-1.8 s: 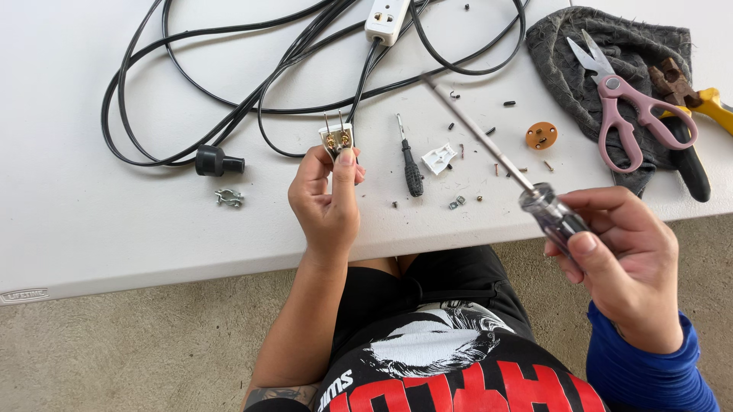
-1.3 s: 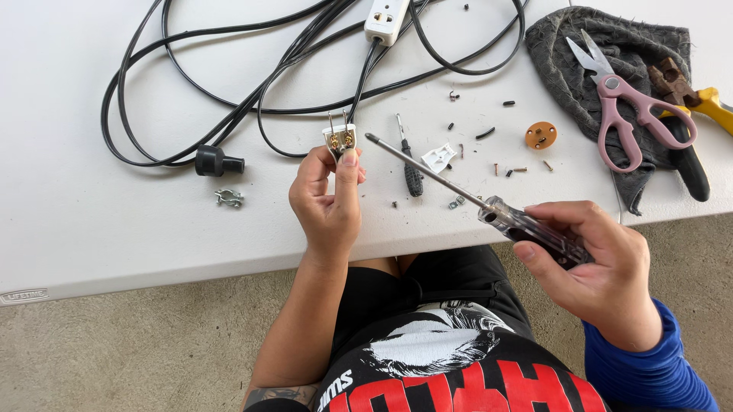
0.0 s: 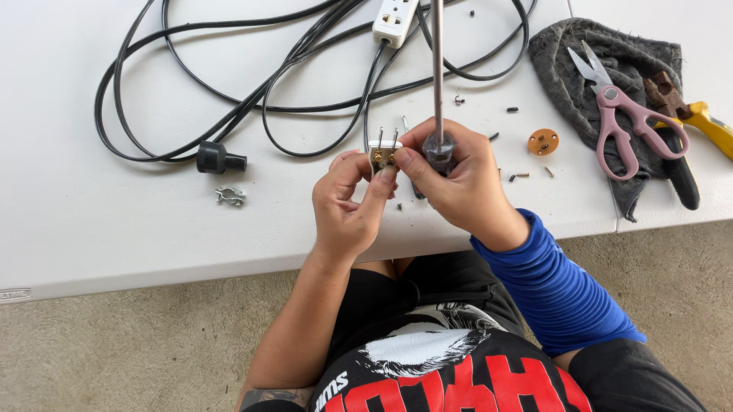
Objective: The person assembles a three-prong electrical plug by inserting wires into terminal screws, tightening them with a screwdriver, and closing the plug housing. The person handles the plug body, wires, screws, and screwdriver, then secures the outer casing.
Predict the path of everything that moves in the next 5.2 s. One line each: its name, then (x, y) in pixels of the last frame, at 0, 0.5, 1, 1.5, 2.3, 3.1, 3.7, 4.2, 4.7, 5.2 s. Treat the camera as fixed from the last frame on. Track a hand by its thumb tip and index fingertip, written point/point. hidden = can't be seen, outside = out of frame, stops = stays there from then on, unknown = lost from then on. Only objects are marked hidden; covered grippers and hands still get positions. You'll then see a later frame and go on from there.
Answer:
white electrical plug with brass terminals: (384, 152) (364, 146) (391, 166) (370, 144) (384, 138) stops
large screwdriver with clear and black handle: (439, 120) (442, 115) (448, 136) (476, 226) (486, 214) (505, 215) (524, 190) (527, 173) (523, 179) (519, 188)
left hand: (393, 172)/(394, 171) (377, 164)/(375, 168) (398, 171)/(389, 173) (380, 160)/(372, 160) (387, 159)/(381, 160) stops
right hand: (400, 155)/(404, 149) (401, 161)/(401, 148) (402, 171)/(406, 161) (488, 258)/(489, 204) (506, 249)/(519, 206) (543, 258)/(583, 190) (599, 226)/(630, 183) (596, 199)/(652, 146) (587, 197)/(639, 156) (595, 213)/(617, 180)

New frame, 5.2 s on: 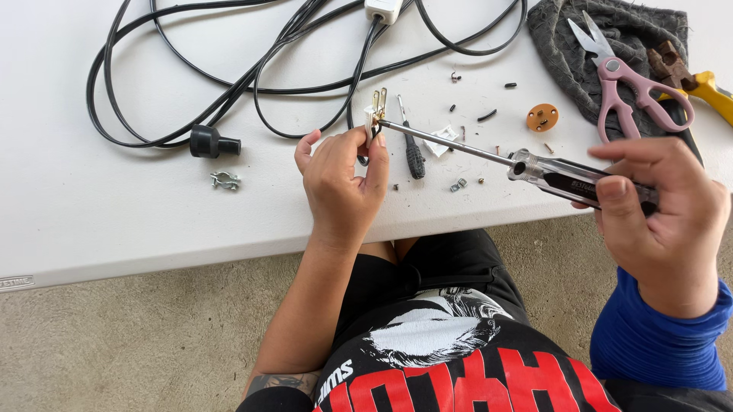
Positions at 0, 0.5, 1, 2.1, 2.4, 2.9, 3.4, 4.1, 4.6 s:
white electrical plug with brass terminals: (376, 116) (374, 114) (376, 124) (408, 133) (406, 132) (398, 131) (372, 115) (365, 111) (404, 136)
large screwdriver with clear and black handle: (515, 165) (513, 162) (549, 154) (480, 129) (472, 108) (458, 115) (467, 94) (480, 182) (430, 103)
left hand: (379, 138)/(375, 142) (379, 138)/(373, 143) (383, 140)/(379, 138) (399, 150)/(397, 137) (399, 146)/(396, 136) (393, 148)/(392, 144) (375, 139)/(373, 140) (368, 132)/(371, 133) (399, 152)/(396, 154)
right hand: (593, 188)/(616, 153) (587, 188)/(619, 143) (548, 210)/(562, 178) (419, 147)/(419, 144) (414, 142)/(416, 143) (406, 144)/(408, 141) (435, 167)/(456, 118) (521, 219)/(535, 190) (434, 144)/(438, 116)

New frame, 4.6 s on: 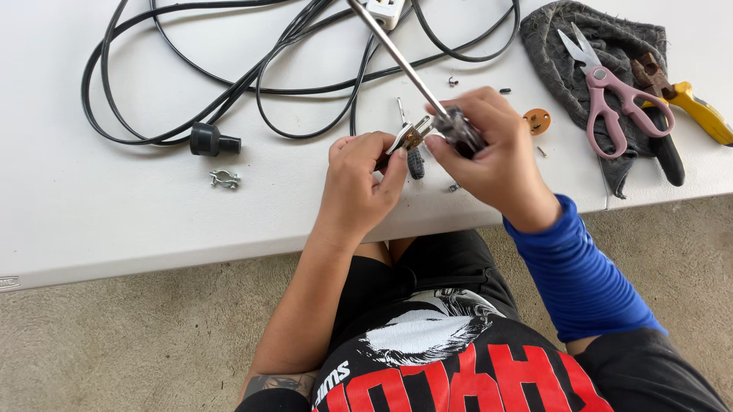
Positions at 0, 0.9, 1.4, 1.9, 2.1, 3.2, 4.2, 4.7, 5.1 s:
white electrical plug with brass terminals: (409, 136) (396, 141) (391, 134) (389, 132) (389, 132) (381, 131) (399, 134) stops
large screwdriver with clear and black handle: (435, 105) (423, 87) (427, 88) (434, 90) (436, 90) (465, 104) (519, 191) (525, 196) (536, 185)
left hand: (405, 151)/(401, 154) (390, 143)/(387, 163) (389, 139)/(383, 158) (387, 140)/(385, 153) (387, 140)/(385, 154) (380, 141)/(373, 158) (400, 140)/(391, 160) stops
right hand: (438, 145)/(442, 117) (404, 135)/(409, 127) (397, 143)/(403, 121) (399, 135)/(400, 116) (400, 134)/(401, 116) (459, 160)/(481, 109) (541, 218)/(553, 189) (562, 230)/(612, 174) (609, 226)/(660, 166)

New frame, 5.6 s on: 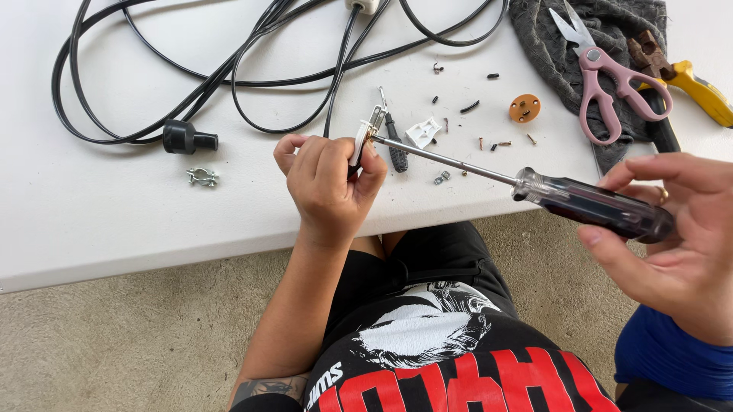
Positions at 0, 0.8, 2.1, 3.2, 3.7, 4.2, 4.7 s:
large screwdriver with clear and black handle: (520, 183) (519, 187) (505, 205) (494, 220) (502, 212) (496, 216) (486, 224)
left hand: (369, 139)/(358, 158) (360, 140)/(359, 117) (363, 137)/(358, 136) (368, 140)/(362, 133) stops
right hand: (585, 221)/(648, 157) (590, 231)/(630, 209) (560, 236)/(573, 208) (552, 228)/(525, 217) (552, 262)/(569, 218) (542, 253)/(568, 224) (558, 242)/(535, 222)

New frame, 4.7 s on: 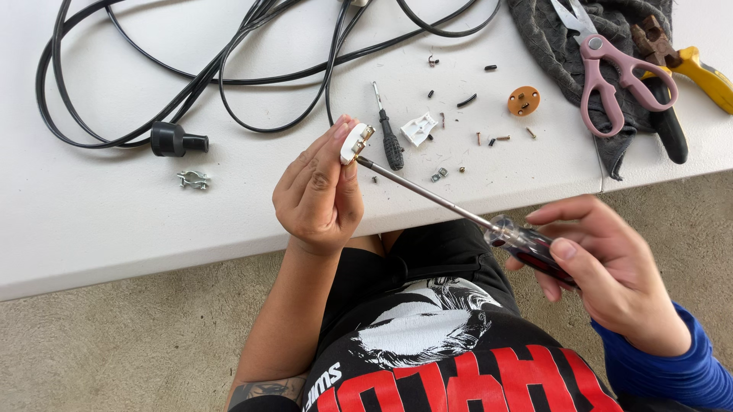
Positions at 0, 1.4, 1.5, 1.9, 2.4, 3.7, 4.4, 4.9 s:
white electrical plug with brass terminals: (355, 143) (353, 158) (353, 159) (351, 159) (348, 157) (293, 116) (350, 131) (374, 103)
large screwdriver with clear and black handle: (483, 223) (461, 251) (468, 248) (462, 245) (464, 235) (510, 188) (483, 148) (420, 60)
left hand: (349, 149)/(348, 129) (344, 160)/(344, 137) (344, 161)/(341, 136) (344, 160)/(341, 137) (341, 159)/(340, 136) (274, 132)/(297, 109) (337, 134)/(348, 133) (363, 136)/(368, 89)
right hand: (557, 242)/(533, 221) (520, 259)/(486, 241) (518, 289)/(497, 230) (500, 278)/(493, 257) (504, 278)/(505, 234) (530, 241)/(499, 219) (462, 204)/(460, 178) (386, 109)/(399, 83)

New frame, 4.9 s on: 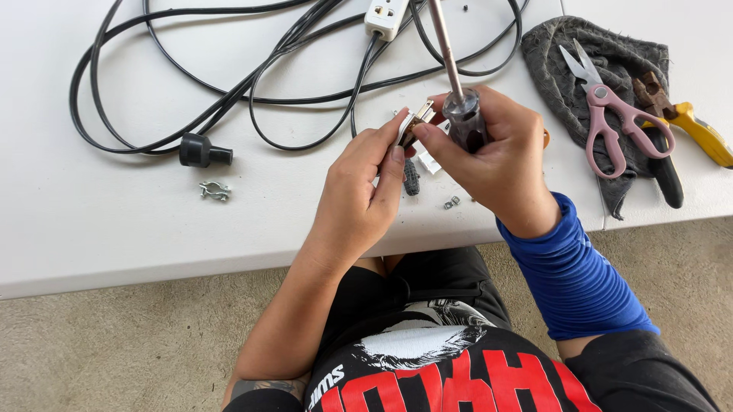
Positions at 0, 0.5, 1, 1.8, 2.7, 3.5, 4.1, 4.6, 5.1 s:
white electrical plug with brass terminals: (412, 124) (406, 121) (400, 126) (391, 128) (382, 142) stops
large screwdriver with clear and black handle: (457, 89) (431, 91) (452, 78) (452, 84) (436, 100) (433, 103) (447, 99) stops
left hand: (400, 151)/(409, 110) (396, 150)/(404, 116) (392, 151)/(401, 117) (381, 157)/(391, 119) (381, 158)/(382, 144) (377, 157)/(379, 152) (391, 160)/(386, 144) stops
right hand: (422, 130)/(435, 107) (410, 126)/(422, 104) (411, 125)/(422, 110) (412, 136)/(411, 122) (405, 145)/(404, 148) (401, 150)/(403, 155) (410, 143)/(408, 149) (408, 141)/(407, 144) (403, 143)/(403, 141)

